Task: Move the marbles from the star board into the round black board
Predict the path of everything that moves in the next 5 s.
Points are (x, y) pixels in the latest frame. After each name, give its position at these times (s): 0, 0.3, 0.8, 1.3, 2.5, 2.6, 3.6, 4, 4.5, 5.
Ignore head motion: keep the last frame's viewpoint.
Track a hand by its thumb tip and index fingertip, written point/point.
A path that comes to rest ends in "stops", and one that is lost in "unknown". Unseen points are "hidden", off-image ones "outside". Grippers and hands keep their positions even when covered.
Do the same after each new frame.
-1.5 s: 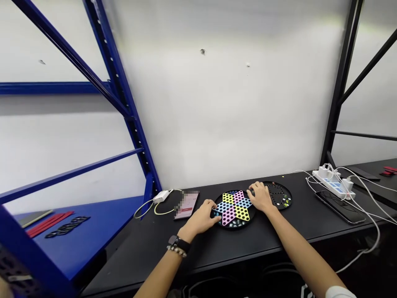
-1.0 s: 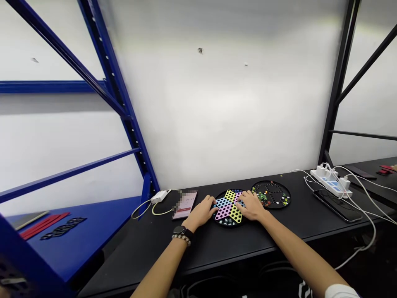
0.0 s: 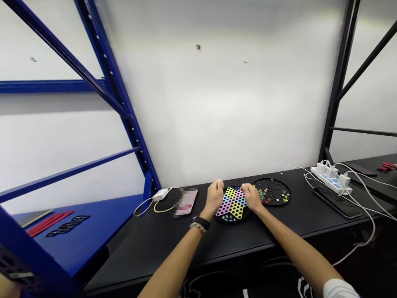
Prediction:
right hand: (243, 184)/(240, 193) (248, 180)/(247, 191) (254, 178)/(250, 184) (258, 176)/(256, 182) (250, 178)/(249, 187) (250, 179)/(249, 188) (254, 181)/(252, 186) (257, 178)/(255, 185) (267, 184)/(268, 187) (237, 206)/(237, 204)

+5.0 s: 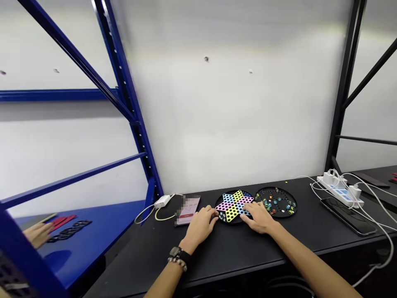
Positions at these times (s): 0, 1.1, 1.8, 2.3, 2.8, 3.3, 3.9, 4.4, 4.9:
multicolored star checkers board: (236, 206) (236, 212) (235, 215) (235, 215) (240, 213) (242, 221) (245, 229) (240, 225) (241, 225)
left hand: (216, 217)/(217, 216) (222, 207)/(221, 211) (220, 191)/(220, 204) (246, 197)/(246, 201) (240, 212)/(237, 200) (244, 212)/(229, 214) (239, 235)/(233, 238) (230, 208)/(231, 206) (231, 207)/(228, 212)
right hand: (241, 216)/(241, 214) (237, 227)/(241, 224) (249, 193)/(246, 207) (240, 191)/(235, 197) (268, 191)/(271, 199) (249, 200)/(255, 203) (237, 223)/(239, 210) (234, 225)/(234, 205) (235, 226)/(235, 207)

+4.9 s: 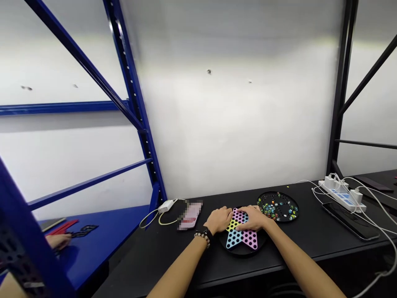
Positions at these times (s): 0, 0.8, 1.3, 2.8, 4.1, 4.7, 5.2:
multicolored star checkers board: (242, 229) (241, 229) (241, 229) (235, 217) (240, 216) stops
left hand: (232, 211)/(230, 216) (237, 191)/(236, 201) (247, 201)/(248, 195) (223, 212)/(224, 208) stops
right hand: (236, 230)/(236, 211) (246, 191)/(240, 200) unknown

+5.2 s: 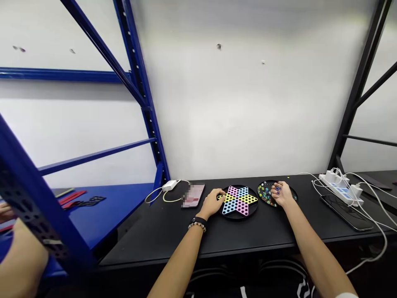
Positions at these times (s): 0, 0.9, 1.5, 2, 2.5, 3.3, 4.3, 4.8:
handful of dark blue marbles: (278, 191) (278, 187) (284, 187) hidden hidden (249, 196) (252, 207) (252, 207)

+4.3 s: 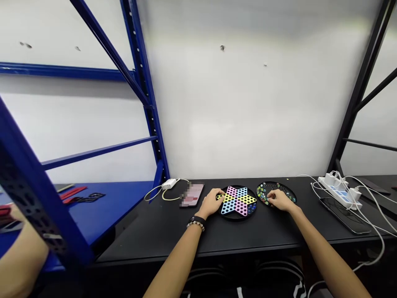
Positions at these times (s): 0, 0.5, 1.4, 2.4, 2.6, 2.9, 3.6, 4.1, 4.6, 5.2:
right hand: (270, 199)/(267, 198) (273, 183)/(271, 184) unknown

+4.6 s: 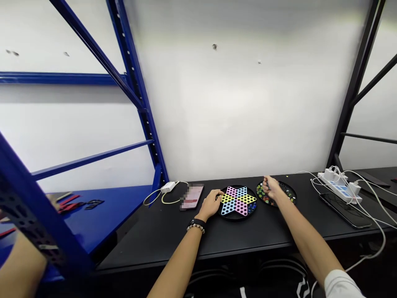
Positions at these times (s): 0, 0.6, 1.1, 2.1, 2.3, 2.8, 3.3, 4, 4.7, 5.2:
right hand: (263, 173)/(265, 180) (247, 187)/(247, 190) (244, 190)/(244, 192) (265, 189)/(260, 184) (263, 190)/(259, 185) (262, 189)/(257, 185) (259, 189)/(257, 189) (272, 172)/(271, 175) (268, 177)/(273, 185) (261, 194)/(264, 196)

